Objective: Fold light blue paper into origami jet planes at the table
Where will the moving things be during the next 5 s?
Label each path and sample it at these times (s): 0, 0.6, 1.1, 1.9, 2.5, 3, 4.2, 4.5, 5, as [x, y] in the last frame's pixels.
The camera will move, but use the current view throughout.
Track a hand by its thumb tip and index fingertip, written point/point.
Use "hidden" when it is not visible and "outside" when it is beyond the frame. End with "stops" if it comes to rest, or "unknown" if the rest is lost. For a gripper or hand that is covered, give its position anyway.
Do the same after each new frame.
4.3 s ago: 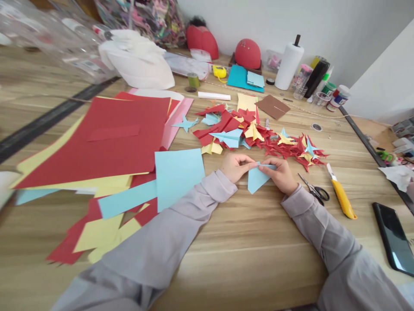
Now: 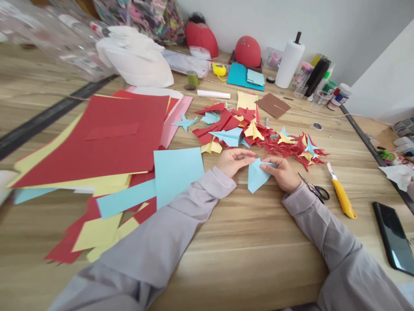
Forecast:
light blue folded origami paper: [257, 176] [254, 180] [254, 181] [256, 177] [255, 180] [260, 166] [257, 172] [258, 172] [257, 168]
left hand: [257, 161]/[255, 156] [260, 165]/[257, 159] [259, 162]/[257, 157] [260, 165]/[257, 159] [258, 166]/[256, 160] [261, 167]/[256, 156] [261, 171]/[259, 161] [262, 170]/[260, 161] [257, 164]/[259, 156]
right hand: [260, 166]/[259, 166] [256, 171]/[255, 172] [254, 172]/[256, 173] [257, 168]/[259, 171] [258, 167]/[259, 170] [265, 157]/[265, 160] [262, 160]/[264, 167] [263, 159]/[264, 164] [258, 165]/[262, 160]

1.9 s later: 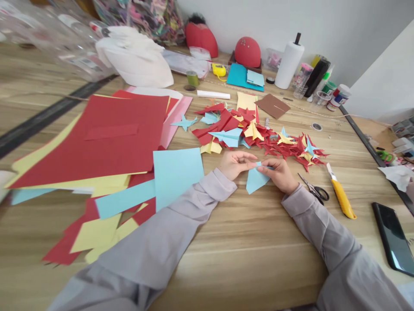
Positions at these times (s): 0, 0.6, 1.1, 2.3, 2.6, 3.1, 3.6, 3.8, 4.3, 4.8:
light blue folded origami paper: [256, 178] [255, 181] [260, 167] [257, 173] [258, 173] [257, 169] [263, 161] [265, 161] [267, 155] [265, 154]
left hand: [260, 166]/[257, 159] [258, 167]/[256, 160] [261, 168]/[256, 157] [260, 171]/[259, 162] [261, 171]/[259, 162] [257, 165]/[259, 156] [257, 161]/[250, 158] [259, 161]/[252, 161] [259, 160]/[255, 160] [258, 157]/[255, 160]
right hand: [257, 168]/[259, 172] [258, 168]/[258, 171] [265, 158]/[265, 161] [261, 161]/[264, 167] [263, 160]/[263, 164] [258, 166]/[262, 160] [259, 165]/[265, 152] [259, 166]/[266, 153] [260, 162]/[267, 152] [258, 161]/[263, 155]

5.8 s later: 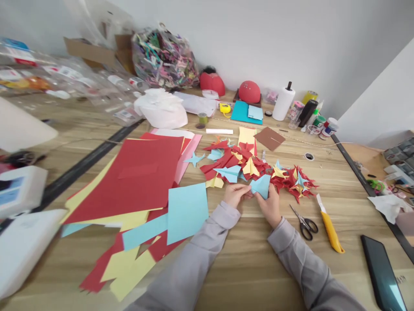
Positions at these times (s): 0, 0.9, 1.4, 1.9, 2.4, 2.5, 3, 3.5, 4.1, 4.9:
light blue folded origami paper: [261, 186] [259, 186] [263, 188] [263, 186] [263, 188] [262, 188] [264, 189] [264, 184] [258, 179] [256, 178]
right hand: [256, 192]/[260, 187] [255, 192]/[258, 187] [257, 193]/[263, 184] [256, 191]/[268, 180] [256, 193]/[266, 183] [256, 193]/[266, 184] [258, 194]/[266, 186] [259, 191]/[270, 179] [260, 188]/[266, 181] [262, 186]/[261, 190]

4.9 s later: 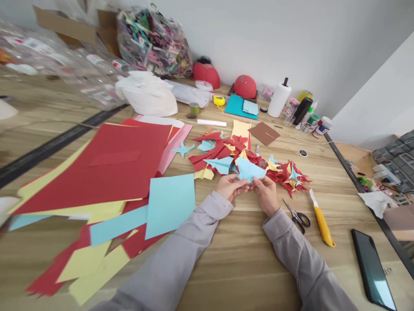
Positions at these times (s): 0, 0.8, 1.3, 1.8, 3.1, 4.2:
left hand: [250, 181]/[247, 179] [252, 183]/[247, 180] [253, 184]/[248, 181] [253, 184]/[249, 181] [255, 188]/[249, 184] [253, 185]/[248, 179]
right hand: [255, 178]/[254, 183] [253, 179]/[253, 185] [253, 179]/[252, 187] [252, 178]/[252, 187] [250, 181]/[252, 186] [250, 181]/[253, 193]

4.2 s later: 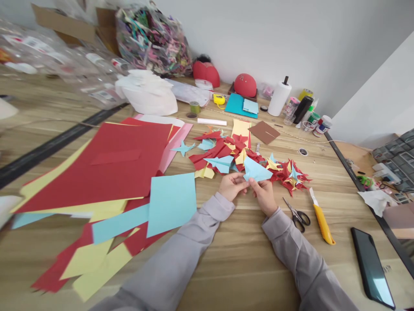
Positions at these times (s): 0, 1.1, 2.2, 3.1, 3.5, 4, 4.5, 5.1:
light blue folded origami paper: [256, 170] [258, 174] [256, 175] [252, 174] [256, 174] [253, 177] stops
left hand: [254, 184]/[248, 178] [256, 188]/[250, 181] [255, 187]/[253, 179] [254, 184]/[251, 178] [256, 186]/[251, 182] [252, 181]/[243, 184] [247, 174]/[243, 185] [252, 185]/[246, 185]
right hand: [250, 180]/[253, 192] [257, 176]/[255, 187] [255, 177]/[256, 187] [266, 171]/[259, 191] [253, 177]/[254, 189] [243, 188]/[247, 194] stops

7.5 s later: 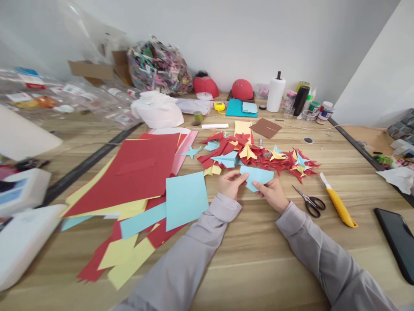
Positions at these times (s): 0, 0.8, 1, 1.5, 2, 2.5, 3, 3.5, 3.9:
left hand: [250, 174]/[246, 175] [256, 180]/[251, 178] [259, 184]/[253, 178] [260, 186]/[254, 180] [251, 172]/[251, 180] [247, 176]/[245, 165] [254, 180]/[258, 178] [246, 172]/[244, 170] [253, 177]/[249, 167]
right hand: [251, 183]/[257, 193] [260, 174]/[262, 187] [259, 174]/[263, 187] [262, 172]/[263, 186] [257, 177]/[260, 186] [260, 174]/[264, 185] [264, 171]/[262, 183] [262, 173]/[264, 179] [259, 175]/[260, 178]

